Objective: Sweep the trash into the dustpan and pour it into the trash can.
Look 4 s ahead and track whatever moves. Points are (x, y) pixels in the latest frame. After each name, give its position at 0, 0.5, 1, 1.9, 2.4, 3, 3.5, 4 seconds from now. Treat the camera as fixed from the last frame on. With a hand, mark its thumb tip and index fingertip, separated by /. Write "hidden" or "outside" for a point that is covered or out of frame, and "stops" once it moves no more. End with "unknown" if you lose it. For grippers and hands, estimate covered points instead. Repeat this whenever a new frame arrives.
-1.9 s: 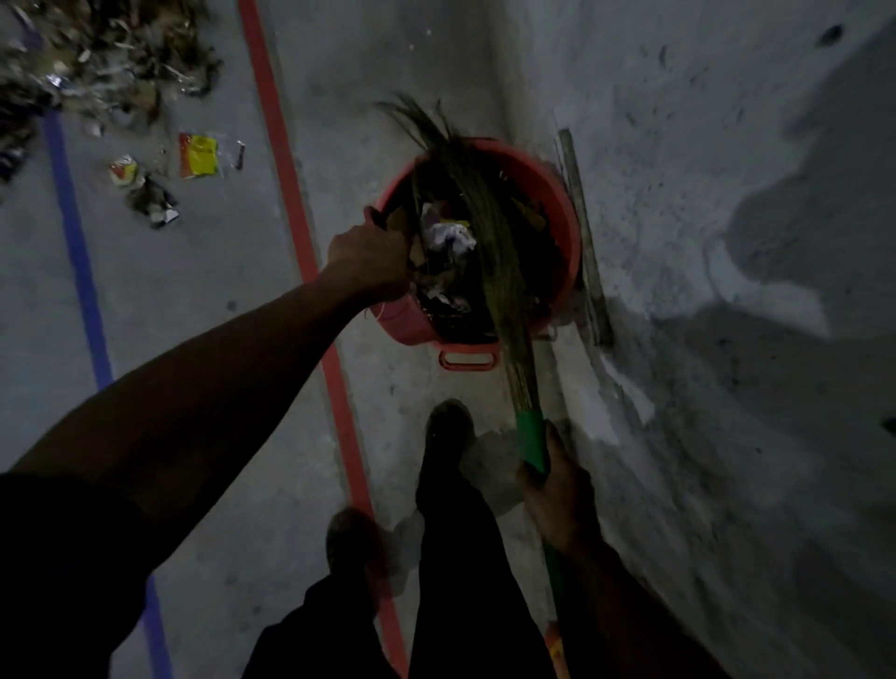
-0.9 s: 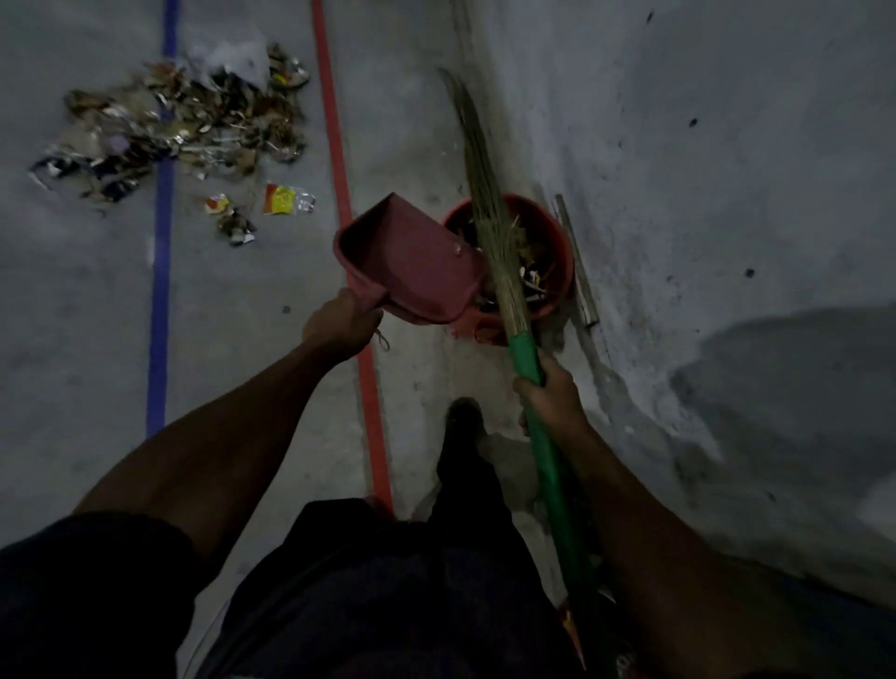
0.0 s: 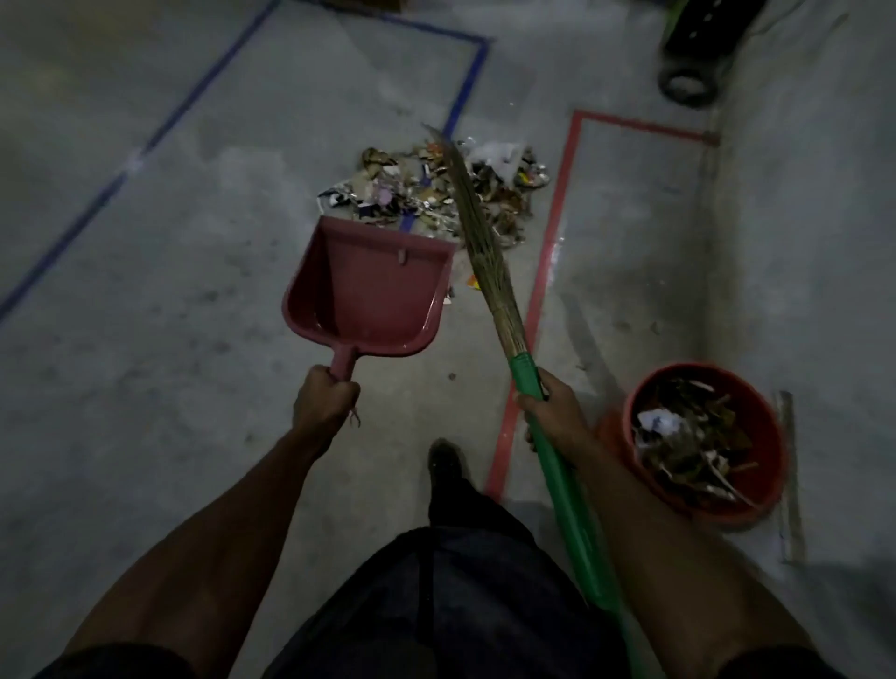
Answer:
red plastic dustpan: (370, 288) (380, 176) (471, 133) (498, 241) (481, 236) (452, 218) (416, 195) (423, 205)
grass broom with green handle: (524, 370) (504, 246) (539, 221) (534, 355) (492, 294) (471, 280) (486, 237) (505, 202)
left hand: (354, 394)/(345, 393) (361, 256)/(351, 258) (420, 184)/(418, 183) (460, 266)/(460, 265) (446, 268)/(443, 267) (428, 250)/(422, 250) (403, 230)/(396, 232) (424, 244)/(419, 248)
right hand: (518, 400)/(521, 372) (497, 264)/(501, 256) (525, 231)/(525, 227) (523, 350)/(523, 356) (481, 295)/(487, 296) (460, 280)/(466, 284) (474, 243)/(478, 241) (492, 202)/(498, 201)

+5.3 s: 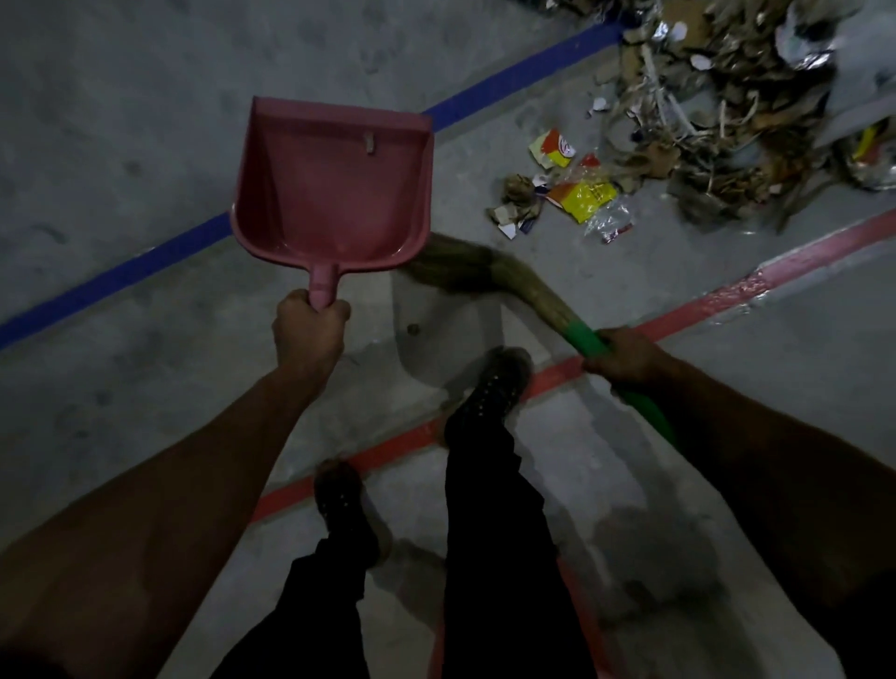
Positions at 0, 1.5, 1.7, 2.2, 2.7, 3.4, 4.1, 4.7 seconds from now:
red plastic dustpan: (336, 189) outside outside outside outside outside outside outside
grass broom with green handle: (581, 336) outside outside outside outside outside outside outside
bunch of paper and plastic scraps: (742, 98) (742, 98) (742, 98) (704, 2) outside (734, 1) (745, 34) (737, 24)
left hand: (344, 307)/(335, 310) (347, 12)/(332, 32) outside outside outside outside outside outside
right hand: (581, 365)/(587, 355) (581, 34)/(604, 20) outside outside outside outside outside outside

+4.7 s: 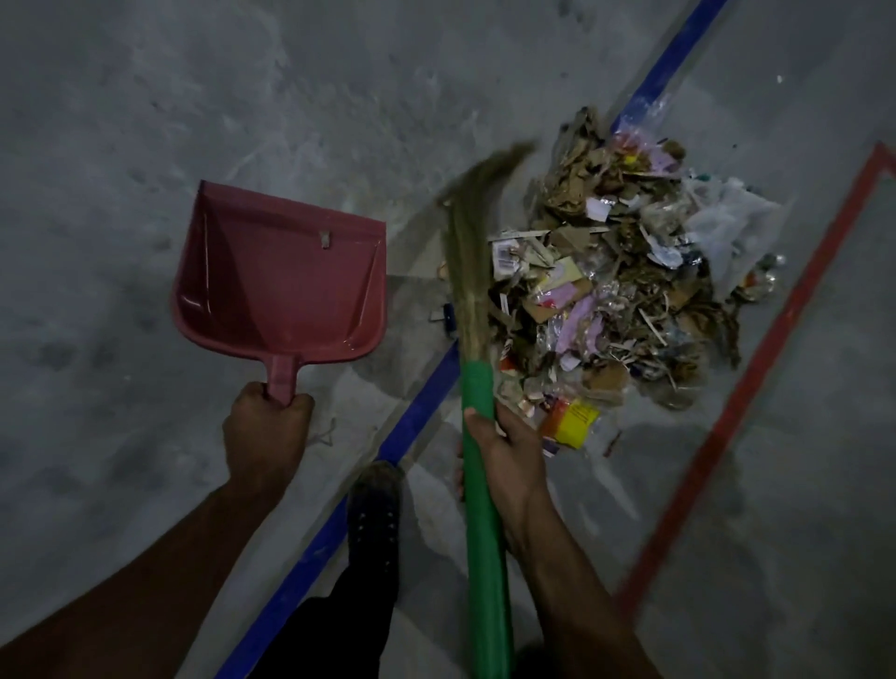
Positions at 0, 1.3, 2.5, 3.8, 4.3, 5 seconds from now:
red plastic dustpan: (283, 277) (371, 356) (502, 429) (516, 348) (501, 324) (532, 304)
grass broom with green handle: (477, 378) (601, 502) (656, 438) (685, 391) (769, 328) (696, 358)
bunch of paper and plastic scraps: (623, 273) (631, 287) (631, 287) (616, 276) (589, 273) (580, 260)
left hand: (297, 398)/(287, 412) (350, 473)/(335, 489) (481, 489)/(468, 506) (504, 386)/(476, 384) (464, 362)/(453, 349) (506, 331)/(494, 310)
right hand: (466, 412)/(462, 407) (596, 544)/(609, 498) (650, 475)/(659, 452) (690, 424)/(700, 381) (751, 336)/(761, 328) (683, 381)/(699, 359)

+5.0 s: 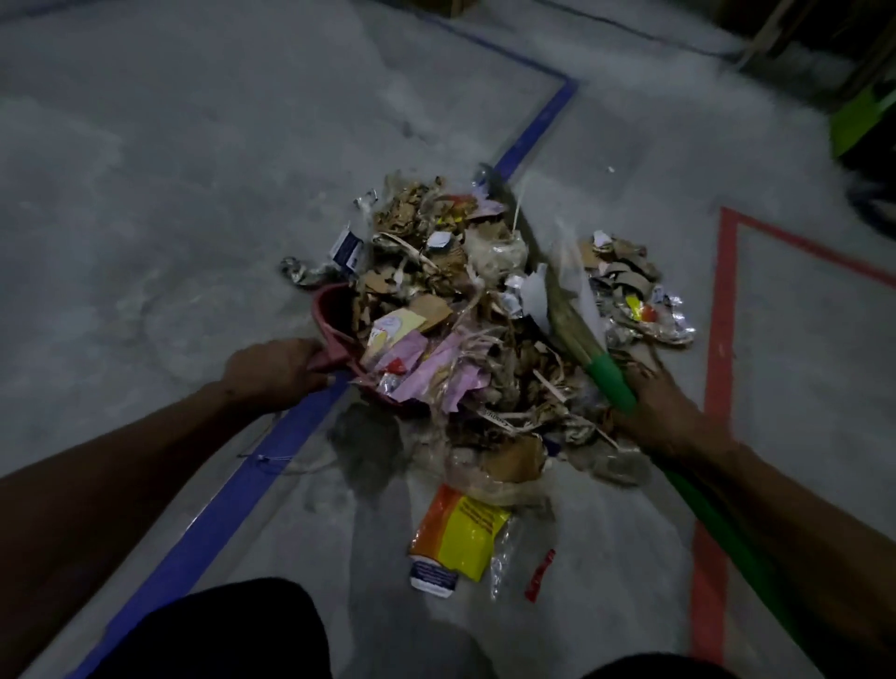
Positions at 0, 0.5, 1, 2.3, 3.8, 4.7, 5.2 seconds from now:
red plastic dustpan: (371, 336) (371, 344) (407, 317) (400, 317) hidden hidden hidden
grass broom with green handle: (606, 374) (601, 349) (570, 385) (576, 415) hidden hidden hidden
left hand: (335, 373)/(322, 353) (327, 374)/(318, 344) (390, 366)/(367, 354) (351, 388)/(335, 385) unknown
right hand: (600, 409)/(613, 379) (594, 372)/(606, 360) (569, 421)/(577, 395) (578, 463)/(583, 424) unknown

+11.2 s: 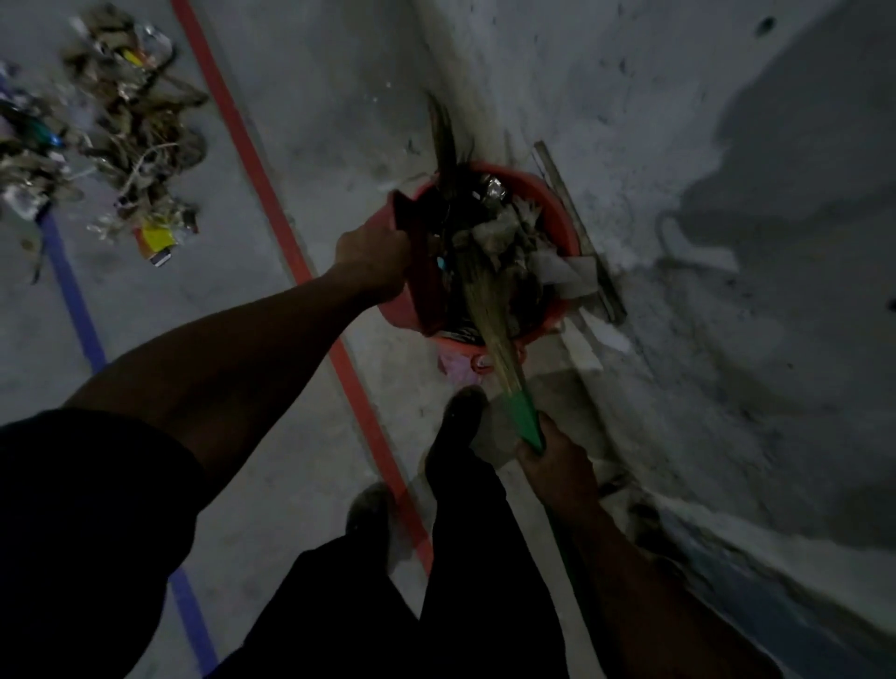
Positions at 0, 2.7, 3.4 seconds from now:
red plastic dustpan: (412, 269) (375, 307) (180, 590)
grass broom with green handle: (521, 406) (527, 468) (385, 673)
left hand: (396, 258)/(391, 247) (350, 378)/(338, 376) (196, 657)/(185, 678)
right hand: (515, 441)/(531, 413) (499, 514)/(506, 512) outside

